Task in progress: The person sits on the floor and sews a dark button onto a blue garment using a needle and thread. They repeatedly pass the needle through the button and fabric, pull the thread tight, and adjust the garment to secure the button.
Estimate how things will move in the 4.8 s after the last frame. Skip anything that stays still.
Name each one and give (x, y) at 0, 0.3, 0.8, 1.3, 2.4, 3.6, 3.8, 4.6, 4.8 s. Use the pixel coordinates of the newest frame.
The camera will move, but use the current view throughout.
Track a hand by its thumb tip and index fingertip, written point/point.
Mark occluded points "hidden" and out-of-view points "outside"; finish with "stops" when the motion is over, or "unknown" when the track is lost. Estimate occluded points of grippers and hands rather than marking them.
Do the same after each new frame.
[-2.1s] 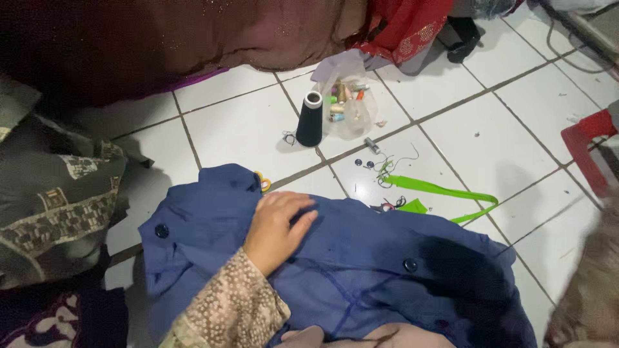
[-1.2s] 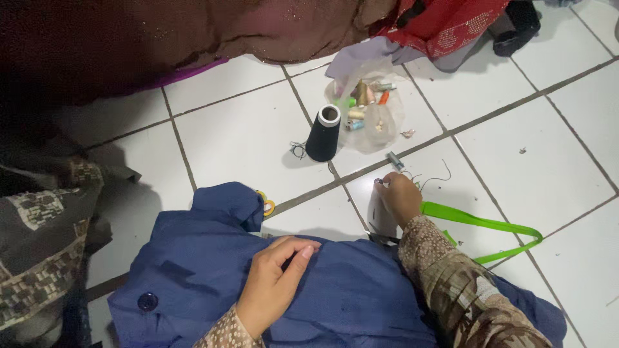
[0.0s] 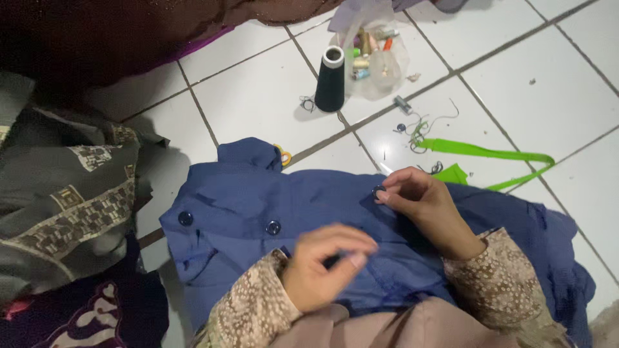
blue garment: (368, 246) (368, 246) (368, 246) (380, 248) stops
dark round button: (379, 192) (379, 216) (376, 232) (369, 242) (361, 250) (358, 249) (360, 248) (369, 257) (368, 258)
left hand: (353, 253)/(358, 246) (348, 250)/(357, 247) (321, 238)/(321, 249) (347, 242)/(352, 255) (345, 246)/(353, 253) (354, 249)/(351, 259) (355, 249)/(353, 258) (362, 257)/(361, 263) (364, 257)/(360, 266)
right hand: (384, 197)/(386, 188) (385, 221)/(387, 210) (382, 237)/(380, 222) (377, 248)/(372, 231) (367, 266)/(361, 243) (397, 257)/(393, 235) (388, 268)/(389, 253) (388, 271)/(384, 258) (380, 264)/(377, 253)

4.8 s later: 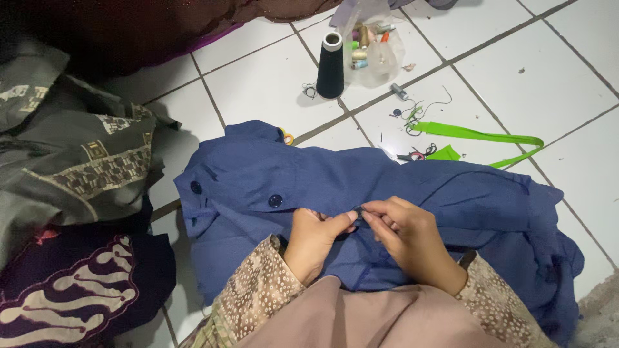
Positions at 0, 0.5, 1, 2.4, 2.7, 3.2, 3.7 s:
sewing needle with dark thread: (361, 210) (355, 229) (359, 220) (362, 218) (363, 218) (367, 216) (375, 208)
left hand: (353, 214)/(350, 223) (347, 205)/(346, 214) (350, 206)/(350, 213) stops
right hand: (367, 218)/(365, 208) (364, 243)/(362, 234) (364, 227)/(367, 223) (367, 219)/(369, 215) (368, 221)/(369, 217) (369, 221)/(371, 215) (382, 219)/(381, 205)

